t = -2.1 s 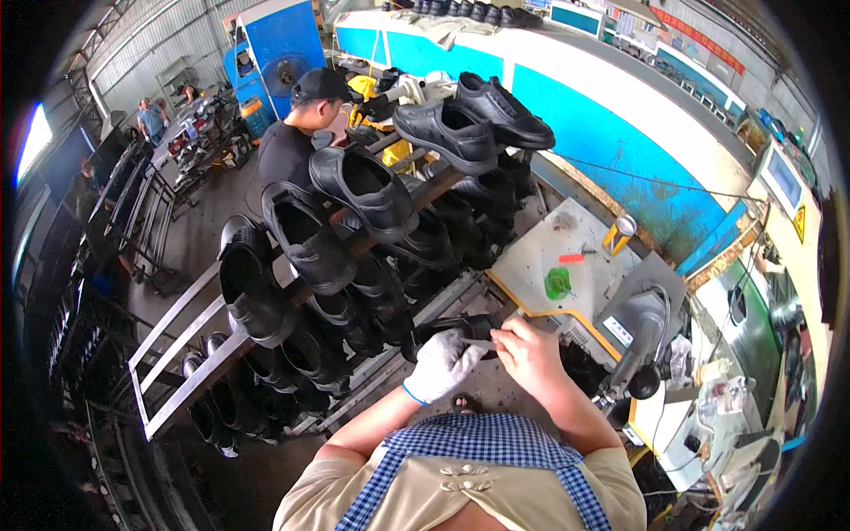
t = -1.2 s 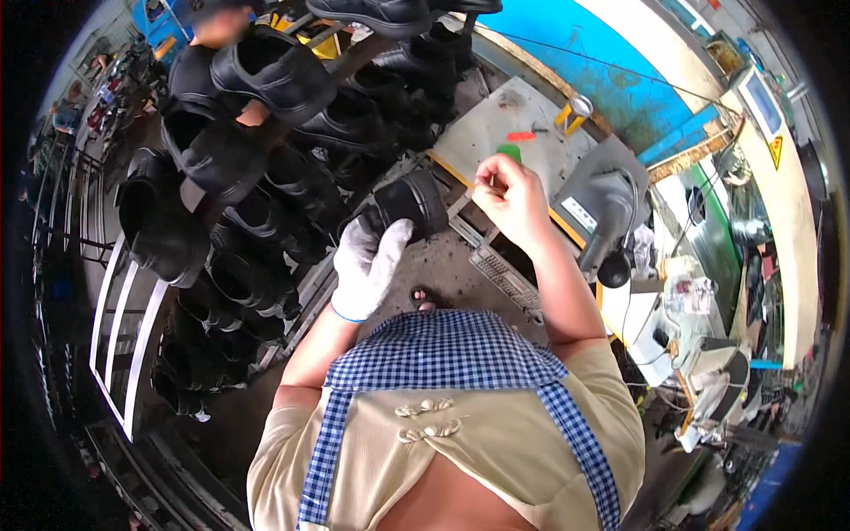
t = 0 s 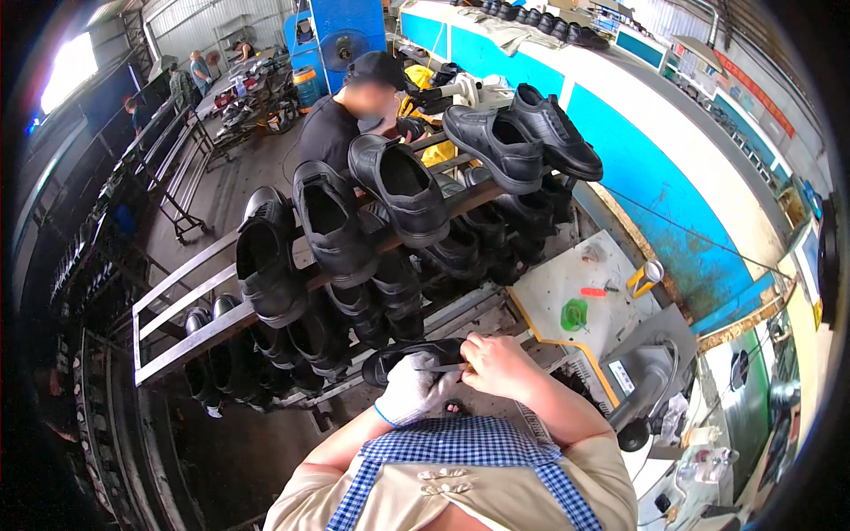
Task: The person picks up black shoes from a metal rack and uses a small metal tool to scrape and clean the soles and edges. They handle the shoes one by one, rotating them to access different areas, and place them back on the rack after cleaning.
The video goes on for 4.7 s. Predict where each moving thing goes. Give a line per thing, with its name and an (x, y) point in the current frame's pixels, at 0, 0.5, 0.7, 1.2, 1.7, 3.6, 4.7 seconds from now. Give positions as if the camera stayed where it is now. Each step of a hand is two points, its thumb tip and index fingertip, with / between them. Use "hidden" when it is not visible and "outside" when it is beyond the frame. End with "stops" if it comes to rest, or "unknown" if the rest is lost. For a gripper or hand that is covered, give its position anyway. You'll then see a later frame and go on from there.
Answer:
black leather shoe: (412, 360) (411, 371) (398, 384) (343, 437) (275, 447) (186, 299) (186, 299)
small metal scraping knife: (452, 368) (445, 374) (433, 382) (381, 421) (344, 420) (438, 345) (391, 371)
left hand: (456, 375)/(450, 370) (441, 381)/(442, 372) (436, 388)/(431, 383) (369, 425)/(363, 422) (281, 461)/(271, 447) (281, 387)/(249, 368) (336, 406)/(321, 385)
right hand: (463, 372)/(472, 356) (457, 374)/(460, 357) (442, 383)/(442, 365) (382, 423)/(374, 407) (339, 440)/(338, 428) (425, 344)/(435, 359) (379, 382)/(394, 391)

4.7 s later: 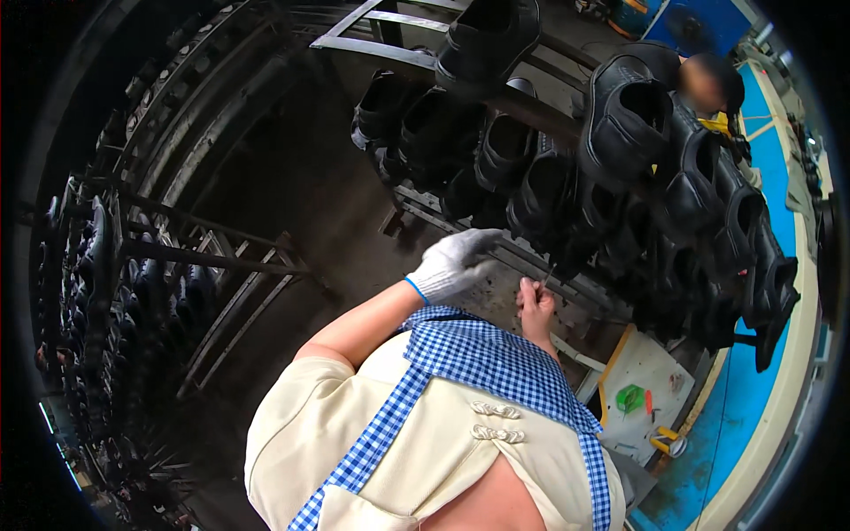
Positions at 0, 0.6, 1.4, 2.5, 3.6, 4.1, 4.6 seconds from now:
black leather shoe: hidden hidden hidden hidden (433, 6) (431, 0) (265, 141)
left hand: (493, 265)/(499, 234) (434, 220)/(434, 220) (394, 254)/(399, 248) (399, 263)/(402, 254) (363, 81)/(364, 55) (415, 26)/(404, 11) (222, 167)/(232, 153)
right hand: (524, 280)/(524, 299) (500, 279)/(500, 300) (437, 260)/(445, 276) (427, 263)/(438, 275) (472, 259)/(476, 279) (478, 254)/(479, 275) (438, 238)/(440, 233)

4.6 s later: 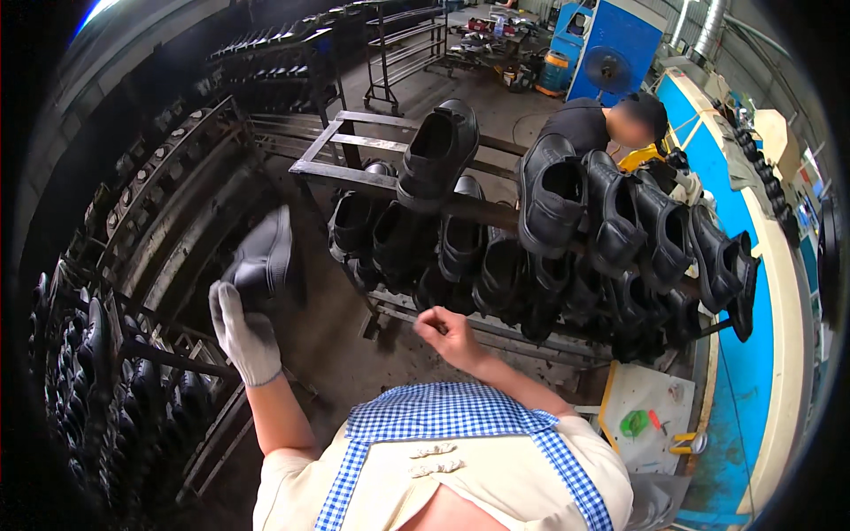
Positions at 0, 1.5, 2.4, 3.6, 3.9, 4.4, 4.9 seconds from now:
black leather shoe: (266, 262) (353, 331) (368, 350) (362, 341) (335, 327) (322, 328) (344, 324)
small metal scraping knife: hidden (393, 350) (414, 384) (398, 346) (390, 327) (380, 299) (386, 308)
left hand: (232, 283)/(238, 271) (384, 359)/(381, 334) (375, 347)/(386, 340) (355, 340)/(365, 329) (319, 331)/(334, 320) (379, 363)/(375, 340) (295, 333)/(265, 305)
right hand: (416, 329)/(416, 325) (404, 320)/(408, 317) (416, 348)/(423, 346) (386, 327)/(383, 325) (383, 350)/(379, 343) (388, 327)/(378, 311) (423, 324)/(385, 343)

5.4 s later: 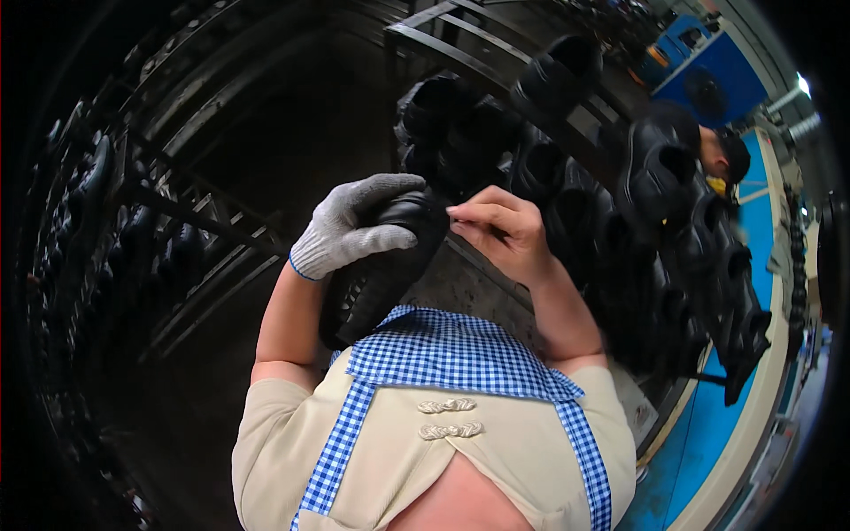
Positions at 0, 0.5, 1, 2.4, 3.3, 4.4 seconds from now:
black leather shoe: (556, 80) (556, 80) (556, 80) (556, 80) (547, 50) (547, 57)
black leather shoe: (385, 263) (412, 289) (416, 262) (520, 23) stops
small metal scraping knife: (465, 223) (451, 287) hidden (480, 260) (512, 295) (655, 289)
left hand: (413, 242)/(414, 183) (454, 285)/(465, 232) (437, 246)/(447, 189) (422, 179)/(416, 135) (533, 69)/(522, 41) (594, 240)/(616, 195)
right hand: (455, 225)/(451, 213) (486, 265)/(486, 259) (478, 251)/(483, 246) (463, 268)/(451, 272) (503, 287)/(492, 288) (650, 273)/(681, 275)

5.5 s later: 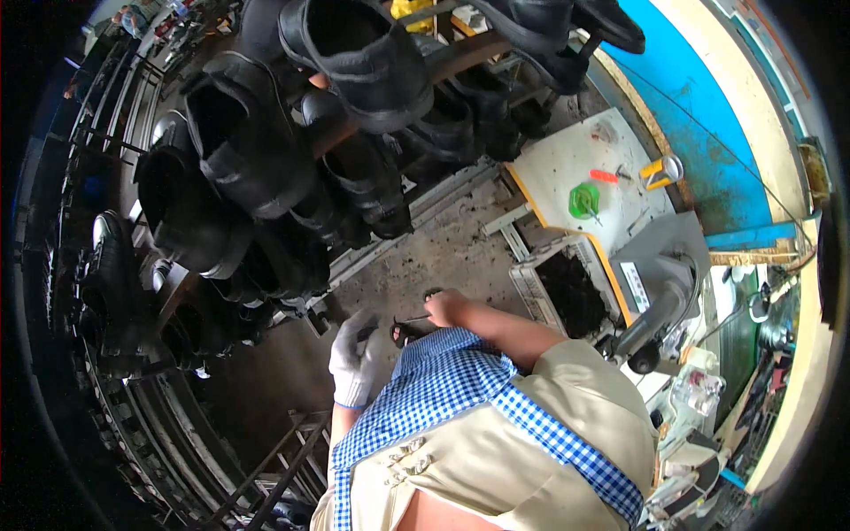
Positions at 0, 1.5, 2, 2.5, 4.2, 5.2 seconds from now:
small metal scraping knife: (420, 317) (422, 285) (456, 276) hidden (441, 270) (437, 280)
left hand: (376, 336)/(368, 315) (415, 324)/(415, 315) (439, 324)/(435, 315) (459, 356)/(456, 347) (404, 329)/(396, 319) (401, 330)/(393, 321)
right hand: (428, 320)/(431, 315) (429, 290)/(434, 288) (455, 279)/(461, 276) (452, 277)/(453, 276) (438, 277)/(438, 276) (435, 283)/(437, 280)

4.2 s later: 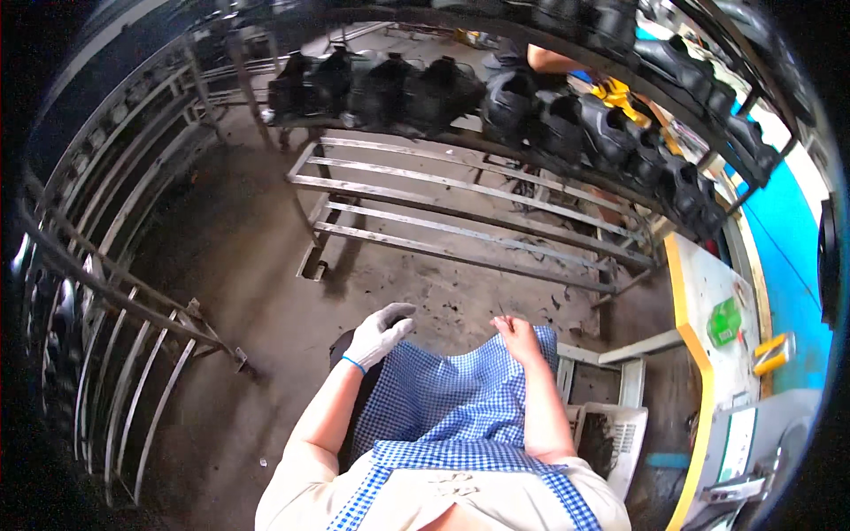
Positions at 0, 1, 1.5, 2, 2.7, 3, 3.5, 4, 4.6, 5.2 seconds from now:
small metal scraping knife: (506, 317) (494, 321) (564, 229) (654, 65) (635, 48) (639, 53) (635, 51) (633, 55) (620, 34) (613, 41)
left hand: (411, 324)/(411, 310) (404, 326)/(404, 308) (414, 325)/(414, 311) (432, 316)/(433, 306) stops
right hand: (497, 320)/(494, 323) (491, 319)/(490, 324) (517, 298)/(517, 298) (630, 56)/(634, 48) (621, 47)/(632, 53) (622, 48)/(632, 50) (625, 51)/(630, 52) (622, 51)/(629, 45) (623, 51)/(627, 53) (616, 52)/(624, 50)

